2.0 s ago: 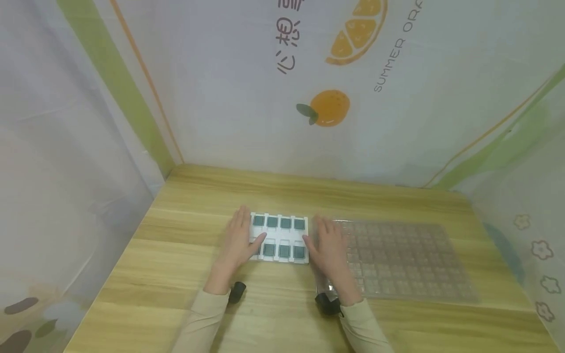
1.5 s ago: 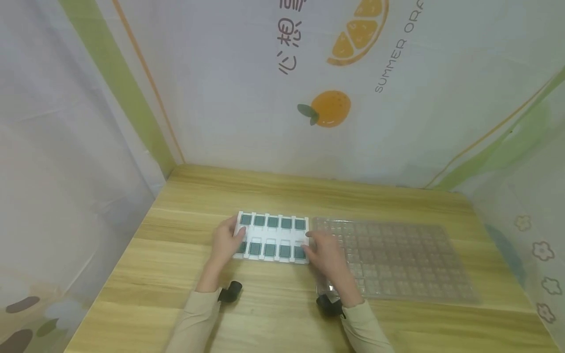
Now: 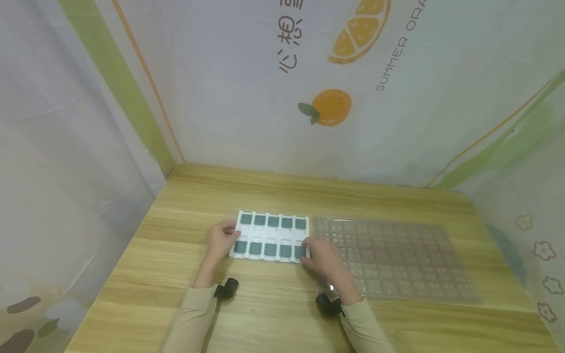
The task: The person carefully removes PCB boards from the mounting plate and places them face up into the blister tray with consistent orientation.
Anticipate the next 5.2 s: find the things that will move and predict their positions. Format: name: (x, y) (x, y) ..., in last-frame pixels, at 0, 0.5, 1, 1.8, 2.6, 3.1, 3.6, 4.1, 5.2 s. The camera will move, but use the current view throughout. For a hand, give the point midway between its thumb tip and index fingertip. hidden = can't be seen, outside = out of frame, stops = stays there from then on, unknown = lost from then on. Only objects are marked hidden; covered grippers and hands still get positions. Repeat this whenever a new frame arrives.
small green square PCB: (300, 252) (300, 252) (304, 248) (323, 229) (324, 224) stops
right hand: (298, 253) (298, 254) (302, 249) (320, 231) (322, 225) (321, 224) (321, 224) (321, 225) (308, 236)

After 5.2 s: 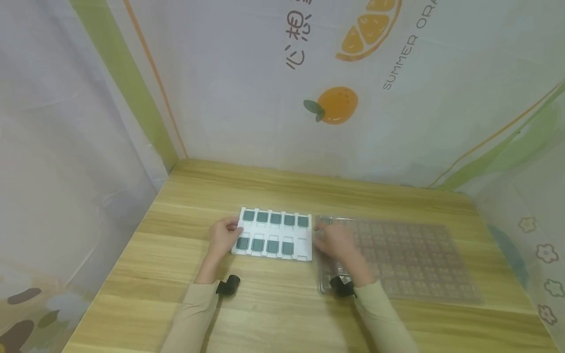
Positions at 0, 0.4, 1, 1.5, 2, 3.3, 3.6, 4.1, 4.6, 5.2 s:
small green square PCB: (288, 248) (288, 248) (288, 248) (288, 248) (288, 247) (301, 238) (310, 233) (325, 227) (338, 223) (339, 223)
right hand: (310, 235) (302, 239) (291, 245) (284, 249) (286, 249) (298, 240) (307, 235) (323, 230) (338, 225) (338, 223)

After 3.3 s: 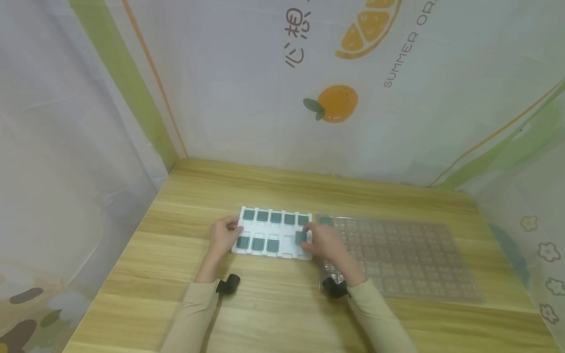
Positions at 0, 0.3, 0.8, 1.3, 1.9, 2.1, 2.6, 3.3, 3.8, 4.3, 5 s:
small green square PCB: (301, 237) (310, 232) (325, 226) (339, 222) stops
right hand: (298, 239) (308, 234) (323, 229) (338, 224) (338, 222) (339, 222) (339, 222) (328, 225) (320, 230) (317, 231) (306, 235)

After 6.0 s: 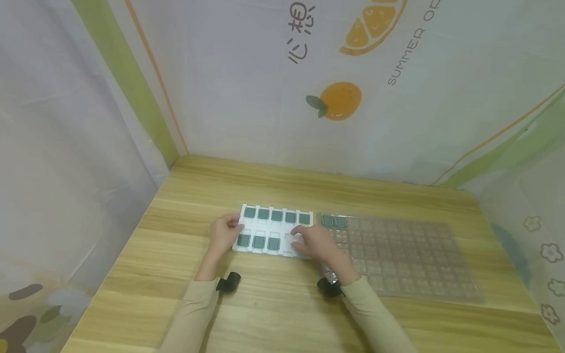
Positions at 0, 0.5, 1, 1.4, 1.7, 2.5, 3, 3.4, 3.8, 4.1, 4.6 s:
small green square PCB: (274, 243) (274, 243) (274, 243) (274, 243) (273, 243) (274, 242) (274, 242) (276, 241) (278, 240) (282, 238) (287, 236)
right hand: (287, 240) (279, 243) (274, 245) (272, 244) (271, 244) (271, 244) (271, 244) (272, 243) (275, 241) (279, 240) (284, 238)

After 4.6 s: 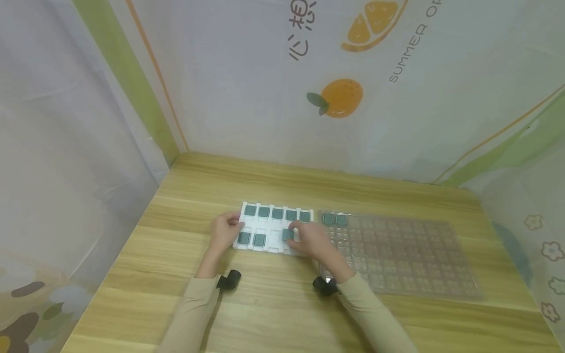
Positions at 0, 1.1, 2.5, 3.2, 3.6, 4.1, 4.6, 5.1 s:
small green square PCB: (288, 234) (309, 230) (343, 224) (352, 220) stops
right hand: (285, 236) (305, 232) (340, 227) (349, 222) (352, 221) stops

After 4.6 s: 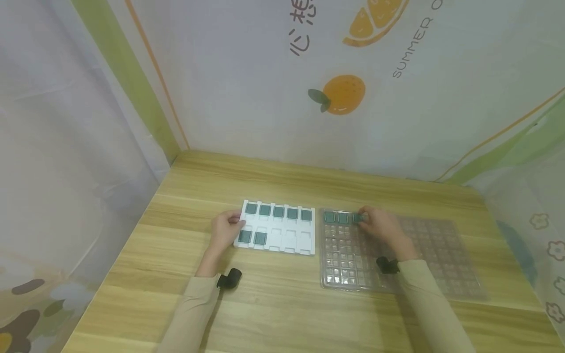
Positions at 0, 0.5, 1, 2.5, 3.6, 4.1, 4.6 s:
right hand: (357, 218) (357, 218) (353, 219) (344, 222) (318, 225) (304, 227) (292, 229)

